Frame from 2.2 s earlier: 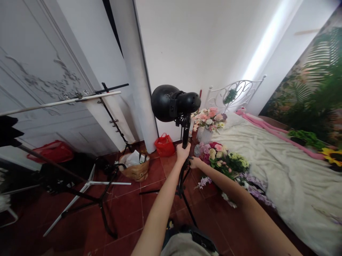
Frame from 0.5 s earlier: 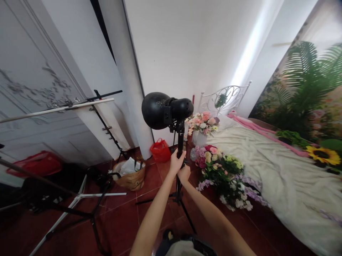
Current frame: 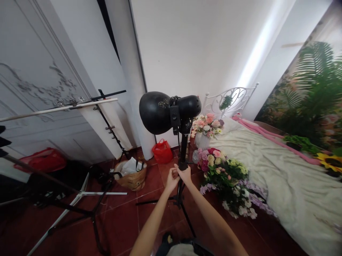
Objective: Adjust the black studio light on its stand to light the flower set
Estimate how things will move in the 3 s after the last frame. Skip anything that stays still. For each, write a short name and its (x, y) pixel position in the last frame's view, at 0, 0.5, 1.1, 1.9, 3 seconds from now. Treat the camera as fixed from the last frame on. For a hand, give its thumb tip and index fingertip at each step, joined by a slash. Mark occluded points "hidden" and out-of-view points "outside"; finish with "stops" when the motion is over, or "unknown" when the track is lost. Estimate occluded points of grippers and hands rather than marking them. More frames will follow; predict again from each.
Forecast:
black dome-reflector studio lamp on stand: (171, 113) (176, 11) (191, 56) (177, 11) (174, 26)
left hand: (180, 176)/(177, 171) (189, 167)/(185, 171) (188, 167)/(185, 170) stops
right hand: (176, 165)/(179, 168) (175, 137)/(180, 141) (176, 119)/(181, 125) (177, 139)/(181, 142) (189, 170)/(189, 170)

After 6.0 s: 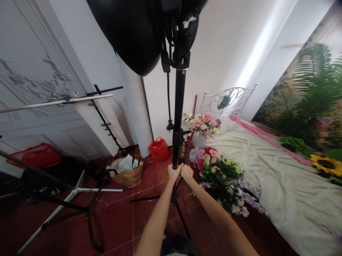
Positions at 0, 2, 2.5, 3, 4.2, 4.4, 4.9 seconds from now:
left hand: (180, 166)/(179, 169) (172, 244)/(173, 245) unknown

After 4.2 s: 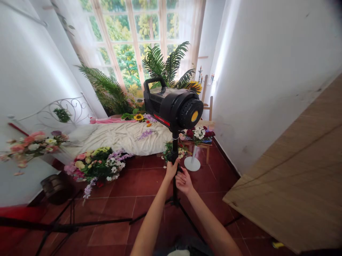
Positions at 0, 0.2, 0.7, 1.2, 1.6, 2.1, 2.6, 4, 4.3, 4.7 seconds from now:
black LED studio light with red stripe on stand: (173, 107) (174, 105) (175, 107) (174, 106) (174, 106) (175, 106) (178, 84) (172, 20) (172, 24) (170, 33)
right hand: (182, 168)/(186, 178) (182, 168)/(186, 178) (180, 175)/(186, 177) (180, 174)/(183, 171) (184, 171)/(185, 170) (170, 161)/(171, 157) (166, 153)/(169, 150) (179, 149)/(180, 147) (179, 172)/(181, 167) (180, 175)/(183, 169)

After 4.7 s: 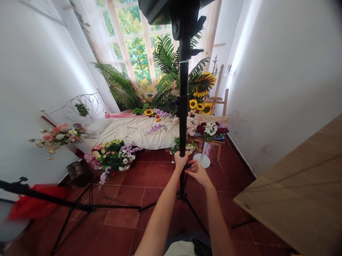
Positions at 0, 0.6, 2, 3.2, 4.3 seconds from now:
black LED studio light with red stripe on stand: (179, 11) (179, 18) (179, 23) stops

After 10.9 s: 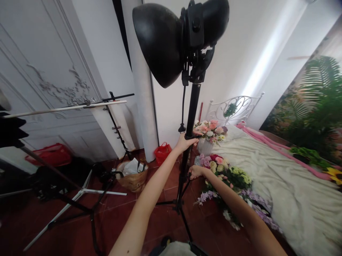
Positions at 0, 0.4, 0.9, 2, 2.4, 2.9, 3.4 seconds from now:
black dome-reflector studio lamp on stand: (184, 41) (186, 41) (182, 56) (175, 127) (176, 127) (177, 127) (179, 127)
left hand: (198, 140)/(202, 135) (198, 141)/(201, 134) (197, 145)/(201, 140) (191, 164)/(193, 160) stops
right hand: (191, 179)/(190, 176) (191, 182)/(189, 173) (191, 174)/(189, 169) (189, 176)/(186, 171) (189, 177)/(187, 171) (190, 175)/(188, 174) unknown

